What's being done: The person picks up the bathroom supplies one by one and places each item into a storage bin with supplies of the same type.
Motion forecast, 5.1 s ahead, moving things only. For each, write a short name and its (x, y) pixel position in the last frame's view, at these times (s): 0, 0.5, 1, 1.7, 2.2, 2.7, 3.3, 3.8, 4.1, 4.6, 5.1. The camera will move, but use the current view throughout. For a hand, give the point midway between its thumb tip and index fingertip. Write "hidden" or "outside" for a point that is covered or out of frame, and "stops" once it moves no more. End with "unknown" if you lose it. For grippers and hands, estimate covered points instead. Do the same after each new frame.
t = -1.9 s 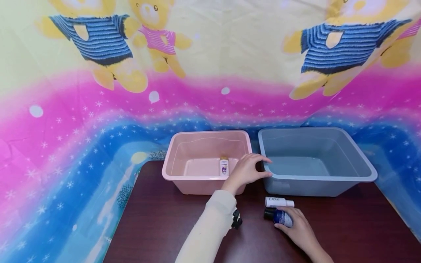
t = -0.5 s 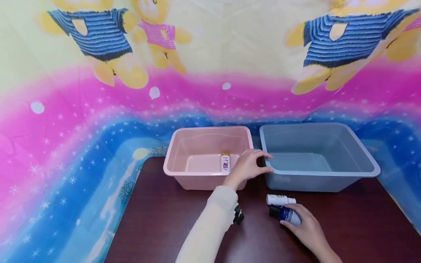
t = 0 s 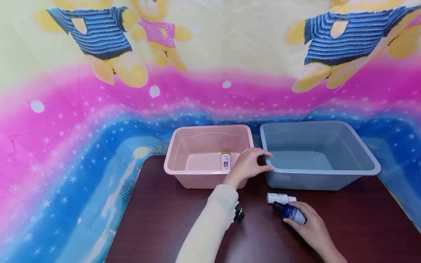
dark blue bottle with black cap: (290, 213) (291, 212) (298, 211) (305, 208) (312, 207) (318, 206) (322, 201) (326, 196) (326, 193) (324, 187) (325, 183)
right hand: (289, 213) (290, 212) (297, 211) (303, 208) (309, 206) (315, 205) (319, 201) (324, 195) (323, 192) (321, 186) (321, 182)

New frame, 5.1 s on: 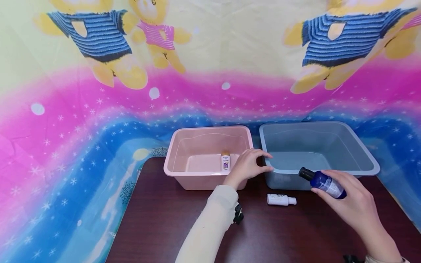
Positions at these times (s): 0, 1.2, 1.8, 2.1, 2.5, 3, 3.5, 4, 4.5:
dark blue bottle with black cap: (324, 183) (329, 173) (330, 170) (330, 169) (329, 166) (329, 162) (325, 159) (321, 155) (322, 151)
right hand: (320, 182) (325, 173) (327, 170) (327, 169) (326, 166) (326, 162) (323, 159) (320, 156) (321, 151)

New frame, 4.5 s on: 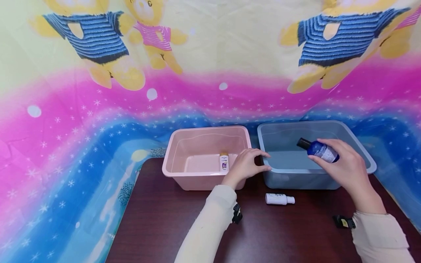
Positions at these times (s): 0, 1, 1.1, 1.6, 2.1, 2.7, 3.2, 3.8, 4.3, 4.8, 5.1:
dark blue bottle with black cap: (319, 150) (315, 148) (315, 148) (313, 149) (314, 149) (314, 151) (313, 150) (310, 150) stops
right hand: (318, 150) (315, 148) (315, 148) (312, 148) (313, 148) (314, 149) (312, 149) (310, 149) stops

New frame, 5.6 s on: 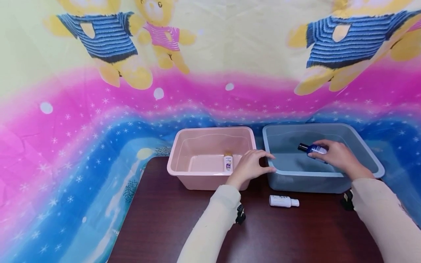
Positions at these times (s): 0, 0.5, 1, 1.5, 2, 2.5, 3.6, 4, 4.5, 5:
dark blue bottle with black cap: (314, 151) (314, 152) (313, 150) (312, 150) (276, 166) stops
right hand: (314, 149) (315, 150) (314, 150) (313, 149) (315, 145) (315, 146) (324, 144) (324, 147) (328, 152) (326, 163)

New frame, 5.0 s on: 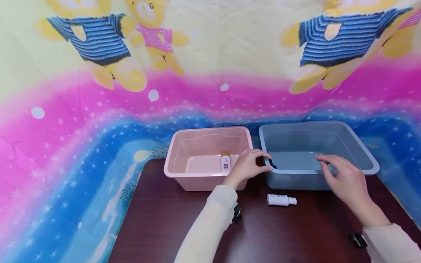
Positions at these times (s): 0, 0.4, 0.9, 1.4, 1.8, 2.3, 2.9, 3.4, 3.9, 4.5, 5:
right hand: (321, 161) (318, 170) (310, 182) (300, 192) (293, 197) (288, 198) (285, 200) (281, 199) (280, 200) stops

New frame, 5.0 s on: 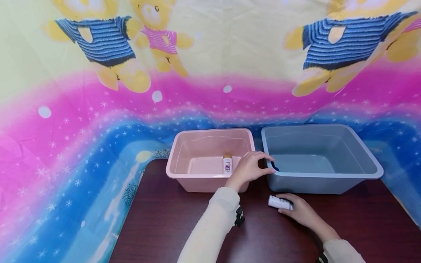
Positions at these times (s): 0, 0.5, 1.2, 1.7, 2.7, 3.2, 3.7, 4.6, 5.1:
small white Dove bottle: (282, 204) (283, 204) (283, 204) (285, 206) (291, 210) (293, 211) (293, 211) (299, 207) (302, 206)
right hand: (280, 204) (281, 204) (281, 204) (284, 205) (291, 209) (294, 211) (294, 212) (300, 208) (302, 206)

